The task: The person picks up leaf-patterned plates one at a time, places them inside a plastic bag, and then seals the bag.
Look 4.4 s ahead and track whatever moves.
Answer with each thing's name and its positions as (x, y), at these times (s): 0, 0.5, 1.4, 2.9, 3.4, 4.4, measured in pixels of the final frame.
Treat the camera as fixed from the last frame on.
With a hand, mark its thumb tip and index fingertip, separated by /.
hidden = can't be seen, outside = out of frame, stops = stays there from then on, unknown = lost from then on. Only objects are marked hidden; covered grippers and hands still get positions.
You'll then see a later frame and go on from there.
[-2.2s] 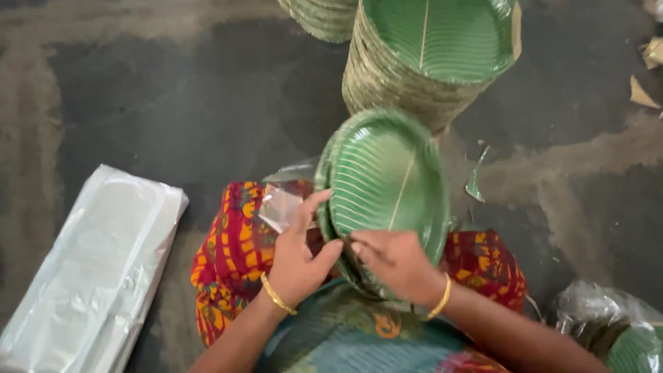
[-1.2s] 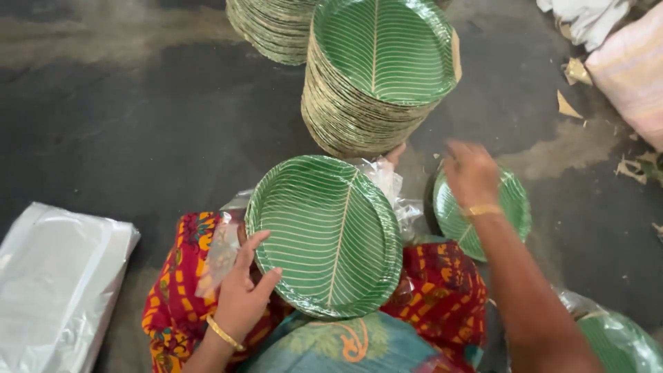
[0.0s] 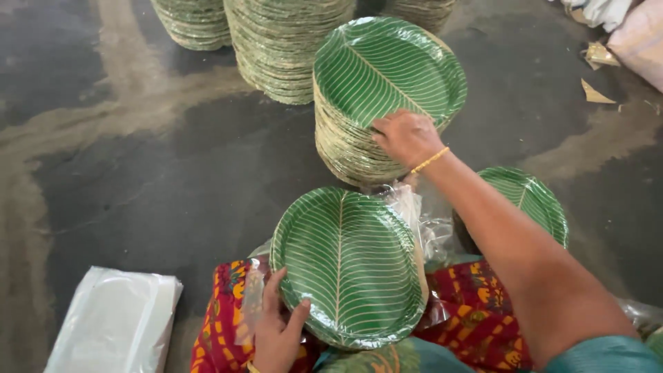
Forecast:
bundle of green leaf-patterned plates: (348, 269) (341, 270) (365, 293) (580, 331) stops
green leaf-patterned plate: (391, 75) (391, 120) (359, 270) hidden hidden hidden
clear plastic bag: (254, 295) (254, 295) (254, 295) (353, 244) (315, 266) (334, 285)
left hand: (306, 303)/(284, 271) (304, 291)/(284, 261) (303, 282)/(263, 255) (325, 276)/(324, 268) (307, 348)/(306, 341) (329, 328)/(329, 314)
right hand: (376, 138)/(376, 127) (380, 168)/(380, 169) (347, 336)/(335, 318) (478, 289)/(477, 274) (400, 293)/(396, 288) (454, 305)/(449, 298)

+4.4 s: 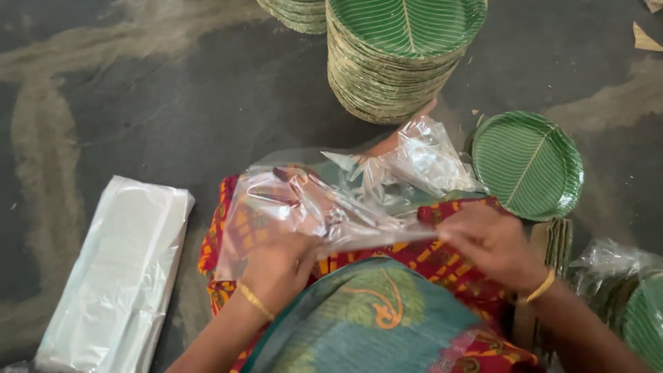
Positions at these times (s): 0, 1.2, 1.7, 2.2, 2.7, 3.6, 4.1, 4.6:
clear plastic bag: (326, 212) (360, 200) (341, 184) (362, 201) (359, 204) (361, 222) (388, 170) (433, 194)
left hand: (320, 256)/(322, 243) (367, 218)/(349, 216) (306, 99)/(304, 97) (352, 176)/(351, 174) (333, 155)/(322, 153) (370, 137)/(370, 130) (307, 178)/(320, 145) (421, 224)/(424, 183)
right hand: (445, 243)/(441, 237) (390, 227)/(395, 215) (384, 254)/(388, 250) (405, 149)/(411, 124) (377, 225)/(376, 217) (377, 170)/(382, 154) (458, 166)/(465, 157) (509, 258)/(550, 219)

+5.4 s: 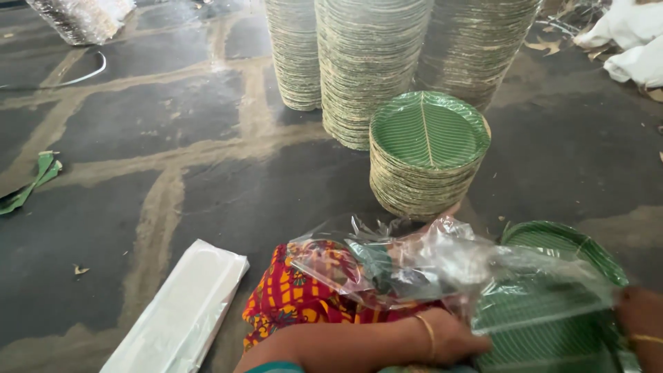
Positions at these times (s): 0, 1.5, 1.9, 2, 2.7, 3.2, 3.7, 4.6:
bundle of green leaf-patterned plates: (549, 323) outside outside outside hidden hidden hidden hidden
clear plastic bag: (508, 280) outside outside outside outside stops
bundle of green leaf-patterned plates: (429, 130) (429, 130) (429, 130) (429, 130) (436, 130) (425, 246) (444, 277) (415, 262)
green leaf-patterned plate: hidden hidden hidden hidden hidden hidden (398, 267) (350, 200)
right hand: (609, 298)/(621, 301) outside outside outside (413, 166)/(418, 167) (388, 276)/(389, 267) (452, 288)/(444, 278) (417, 341)/(414, 318)

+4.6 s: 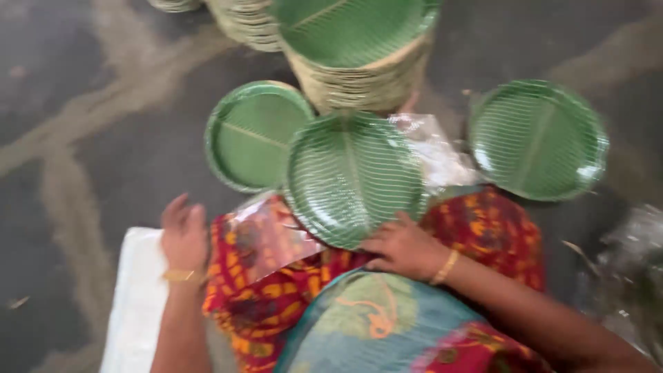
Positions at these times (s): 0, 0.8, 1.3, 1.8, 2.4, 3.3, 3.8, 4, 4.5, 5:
green leaf-patterned plate: (538, 140) (524, 136) (571, 149) hidden hidden hidden hidden hidden hidden hidden
bundle of green leaf-patterned plates: (355, 179) (351, 195) (351, 195) (342, 192) (316, 199) (354, 183) (521, 224) (543, 222) (543, 219) (539, 255)
green leaf-patterned plate: (259, 136) (210, 152) (343, 192) (339, 192) (316, 199) hidden hidden hidden hidden hidden
green leaf-patterned plate: (357, 19) (357, 19) (357, 19) (357, 19) (323, 17) (369, 161) (530, 215) (555, 218) (555, 213) hidden
left hand: (199, 212)/(188, 199) (171, 203)/(172, 202) (264, 189)/(255, 183) (297, 204)/(265, 172) (283, 221)/(256, 191) (300, 203)/(280, 171) (430, 239)/(429, 212) (428, 248)/(434, 244) (429, 256)/(432, 254) (368, 277)/(372, 263)
right hand: (372, 270)/(364, 246) (511, 199)/(510, 187) (568, 162)/(571, 164) (371, 247)/(357, 231) (320, 82)/(321, 77) (347, 244)/(331, 210) (491, 234)/(502, 207) (521, 244)/(529, 224) (539, 213)/(546, 205) (503, 170)/(505, 160)

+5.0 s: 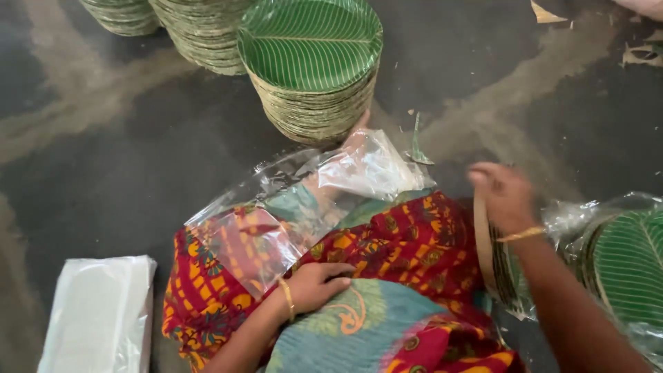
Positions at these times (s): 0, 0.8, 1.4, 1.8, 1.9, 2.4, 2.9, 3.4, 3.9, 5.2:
bundle of green leaf-patterned plates: (510, 254) (507, 232) (504, 217) stops
clear plastic bag: (373, 168) (374, 151) (330, 162) (334, 149) (339, 149) (292, 182) (280, 199) (275, 210) (306, 193) (318, 186)
left hand: (350, 285)/(353, 271) (325, 230)/(313, 209) (277, 212)/(274, 219) (280, 204)/(282, 186) (300, 204)/(306, 189) (250, 191)/(251, 207) (208, 230)/(200, 238) (312, 256)/(306, 225) (301, 232)/(302, 223) (272, 191)/(278, 191)
right hand: (472, 178)/(473, 170) (389, 123)/(386, 125) (360, 118)/(360, 120) (368, 94)/(364, 95) (373, 96)/(369, 95) (344, 175)/(345, 168) (359, 210)/(361, 182) (349, 223)/(346, 220) (369, 220)/(365, 206) (352, 252)/(345, 245)

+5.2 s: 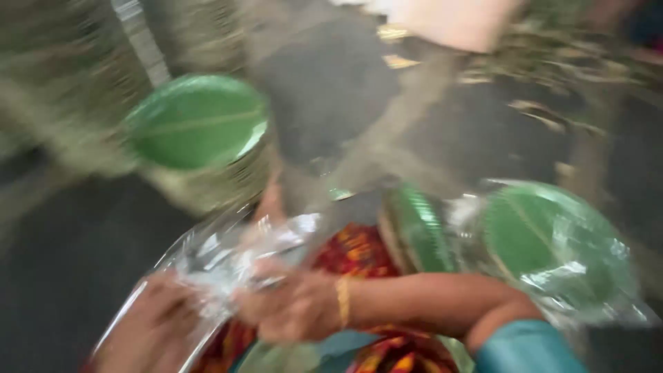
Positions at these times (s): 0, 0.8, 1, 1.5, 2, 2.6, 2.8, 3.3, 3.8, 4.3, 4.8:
bundle of green leaf-patterned plates: (416, 230) (416, 230) (416, 230) (416, 230) (402, 281) (268, 292) (249, 299) (307, 240) (571, 258) (561, 254) hidden
clear plastic bag: (228, 269) (248, 223) (262, 234) (264, 256) (304, 252) (264, 293) (231, 314) (299, 255) (562, 258) (547, 257) (441, 239)
green leaf-patterned plate: (197, 122) (197, 122) (197, 122) (197, 122) (197, 122) (197, 122) (197, 122) (197, 122) (197, 122) (197, 122) (195, 150)
left hand: (184, 293)/(191, 290) (206, 266)/(188, 238) (205, 285)/(181, 258) (270, 314)/(256, 282) (335, 340)/(343, 328) outside outside (239, 220)/(243, 204) (216, 234)/(226, 225) (215, 333)/(216, 315) (238, 367)/(240, 353)
right hand: (274, 322)/(266, 318) (315, 193)/(313, 178) (349, 223)/(350, 202) (301, 278)/(303, 215) (328, 193)/(331, 185) (392, 320)/(391, 315) (402, 271)/(400, 260) (373, 273)/(375, 242) (493, 248)/(504, 248) (524, 245)/(542, 240) (230, 206)/(228, 200)

